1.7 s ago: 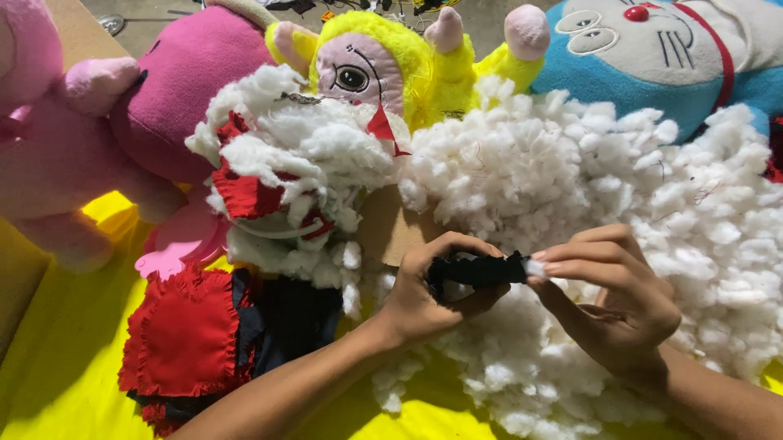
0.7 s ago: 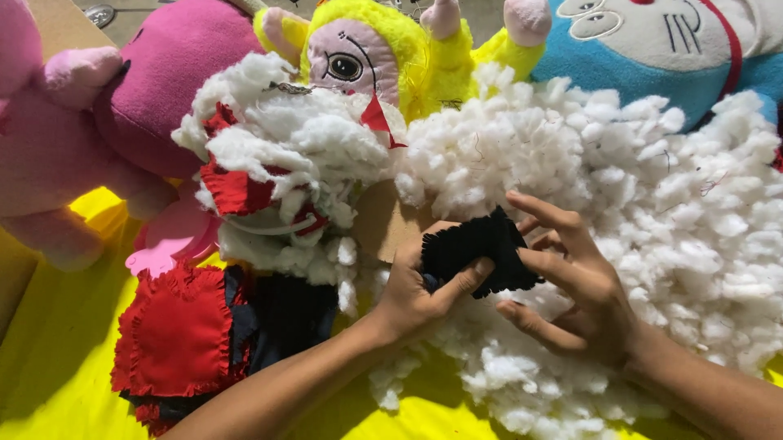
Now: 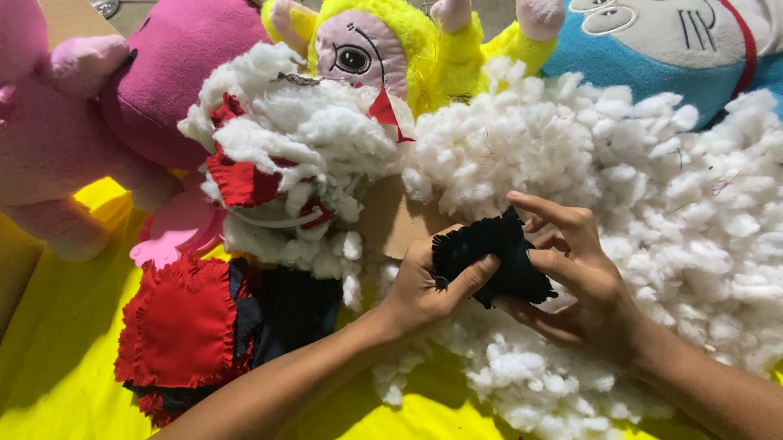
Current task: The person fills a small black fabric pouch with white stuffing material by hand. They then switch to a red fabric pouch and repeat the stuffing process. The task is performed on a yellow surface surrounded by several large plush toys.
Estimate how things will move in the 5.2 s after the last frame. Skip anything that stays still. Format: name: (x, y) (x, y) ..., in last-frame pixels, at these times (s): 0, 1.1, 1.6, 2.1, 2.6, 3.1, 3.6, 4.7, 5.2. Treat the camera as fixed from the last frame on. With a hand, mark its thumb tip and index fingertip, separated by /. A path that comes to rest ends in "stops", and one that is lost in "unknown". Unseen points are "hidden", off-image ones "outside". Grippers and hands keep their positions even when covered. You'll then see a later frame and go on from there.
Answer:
black fabric pouch: (492, 259) (487, 253) (489, 248) (491, 248) (472, 236) (477, 235) (492, 255) (485, 261) (485, 251)
white stuffing tuft: hidden hidden hidden hidden hidden (592, 219) (552, 249) hidden hidden
left hand: (491, 267)/(488, 268) (489, 260)/(481, 271) (485, 254)/(477, 256) (486, 254)/(484, 248) (451, 235)/(457, 215) (455, 231)/(464, 222) (502, 282)/(495, 236) (496, 274)/(489, 253) (492, 264)/(483, 255)
right hand: (495, 302)/(513, 272) (512, 286)/(520, 268) (506, 287)/(496, 274) (506, 284)/(496, 262) (606, 187)/(616, 166) (602, 215)/(625, 219) (550, 272)/(583, 237) (514, 315)/(537, 208) (540, 276)/(595, 205)

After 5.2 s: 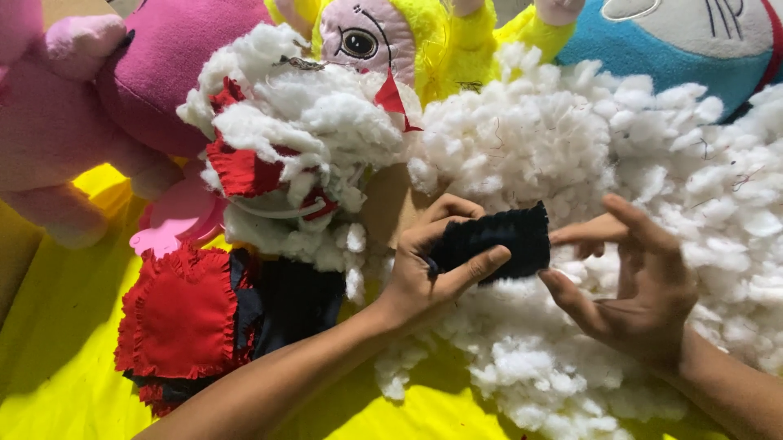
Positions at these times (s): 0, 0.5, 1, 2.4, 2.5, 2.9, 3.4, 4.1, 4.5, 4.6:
black fabric pouch: (494, 244) (530, 257) (518, 257) (470, 210) (476, 214) (492, 224) (503, 240) (505, 257) stops
white stuffing tuft: hidden hidden hidden hidden (538, 218) (597, 219) (619, 241) (562, 242) hidden hidden
left hand: (501, 258)/(492, 249) (502, 274)/(500, 237) (498, 269)/(500, 251) (477, 237)/(432, 180) (483, 243)/(438, 187) (476, 244)/(472, 224) (493, 260)/(473, 203) (504, 280)/(498, 226) (505, 289)/(506, 235) (504, 288)/(506, 235)
right hand: (550, 272)/(613, 199) (578, 267)/(593, 258) (543, 270)/(539, 245) (539, 244)/(533, 229) (552, 231)/(555, 215) (603, 232)/(638, 215) (593, 243)/(633, 232) (564, 268)/(562, 257) (551, 270)/(557, 257) (556, 269)/(554, 258)

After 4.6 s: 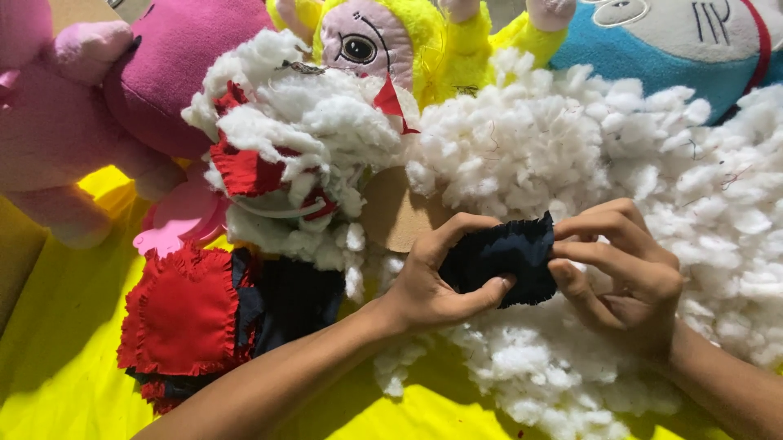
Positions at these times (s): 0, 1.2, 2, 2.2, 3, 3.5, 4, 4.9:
black fabric pouch: (500, 260) (497, 256) (490, 261) (489, 260) (492, 247) (499, 235) (496, 224) (550, 239)
left hand: (500, 285)/(501, 233) (495, 253)/(495, 227) (496, 253)/(495, 234) (494, 253)/(491, 232) (495, 249)/(486, 220) (492, 252)/(476, 216) (487, 234)/(469, 208) (485, 239)/(495, 220)
right hand: (550, 267)/(548, 256) (537, 297)/(562, 199) (531, 295)/(563, 215) (523, 307)/(533, 214) (524, 299)/(549, 218) (569, 249)/(573, 246) (576, 245)/(572, 242) (559, 246)/(556, 225)

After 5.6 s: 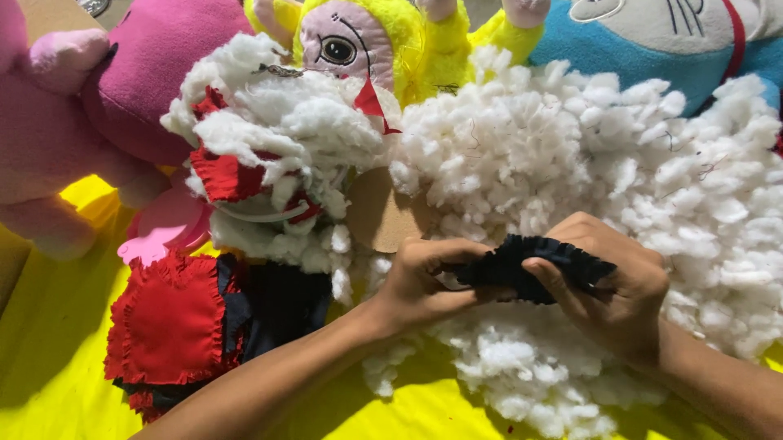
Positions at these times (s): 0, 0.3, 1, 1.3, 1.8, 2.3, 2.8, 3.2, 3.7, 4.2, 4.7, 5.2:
black fabric pouch: (532, 268) (523, 266) (501, 252) (500, 278) (494, 256) (491, 257) (487, 250) (483, 244) (496, 247) (483, 258) (478, 264) (482, 270)
left hand: (496, 298)/(506, 264) (497, 294)/(499, 254) (483, 264)/(478, 232) (487, 273)/(484, 251) (483, 257)/(469, 242) (483, 262)/(460, 241) (477, 253)/(462, 226) (473, 246)/(454, 221) (476, 260)/(476, 227) (467, 246)/(465, 242) (464, 242)/(458, 254) (477, 257)/(485, 252)
right hand: (525, 261)/(539, 271) (515, 275)/(518, 270) (514, 286)/(516, 250) (515, 286)/(521, 260) (535, 265)/(570, 211) (518, 280)/(513, 254) (510, 278)/(520, 241) (509, 283)/(509, 252) (520, 275)/(533, 217) (513, 270)/(516, 266) (515, 263)/(521, 267) (515, 271)/(517, 265)

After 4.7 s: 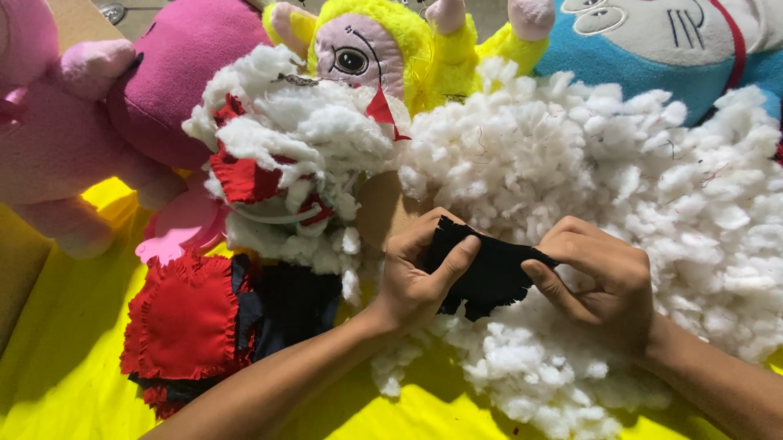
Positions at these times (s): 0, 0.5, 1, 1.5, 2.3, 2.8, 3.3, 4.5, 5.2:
black fabric pouch: (486, 268) (489, 274) (503, 272) (535, 241) (614, 219) (680, 188) (766, 172) outside outside
left hand: (472, 245)/(466, 258) (485, 260)/(492, 256) (486, 262)/(490, 256) (493, 265)/(494, 234) (522, 287)/(531, 262) (670, 202)/(688, 100) (708, 156)/(713, 77) (682, 197)/(696, 187) (607, 188)/(630, 182)
right hand: (522, 267)/(528, 271) (522, 275)/(523, 269) (536, 263)/(543, 261) (559, 253)/(586, 208) (650, 240)/(661, 223) (756, 231)/(725, 202) outside outside (681, 252)/(679, 222)

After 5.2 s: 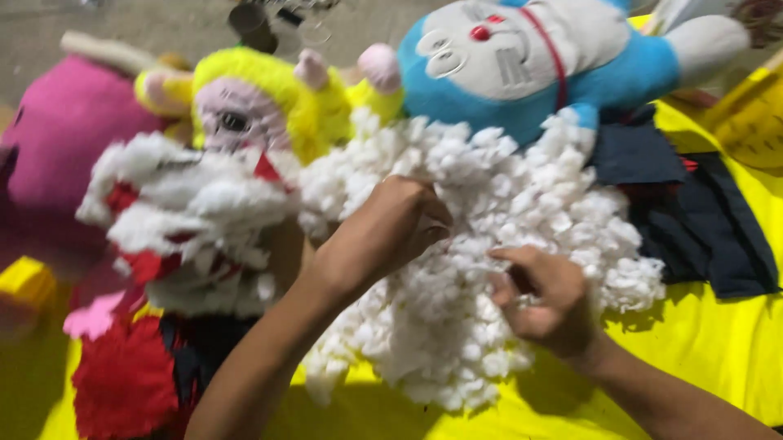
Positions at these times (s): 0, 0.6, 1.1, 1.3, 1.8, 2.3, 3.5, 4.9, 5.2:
red fabric pouch: (125, 379) (125, 379) (125, 379) (125, 379) (125, 379) (149, 419) (298, 319) (170, 402) (268, 383)
left hand: (440, 237)/(453, 232) (383, 297)/(381, 280) (344, 292)/(340, 282) (327, 303)/(324, 295) (113, 376)/(103, 370) (76, 403)/(48, 396) (204, 282)/(161, 246) (172, 309)/(175, 306) (69, 304)/(63, 287)
right hand: (489, 280)/(489, 256) (409, 319)/(420, 314) (329, 383)/(346, 381) (347, 393)/(346, 381) (318, 400)/(321, 387) (312, 408)/(312, 395) (337, 332)/(318, 304) (347, 350)/(338, 322) (350, 415)/(334, 384)

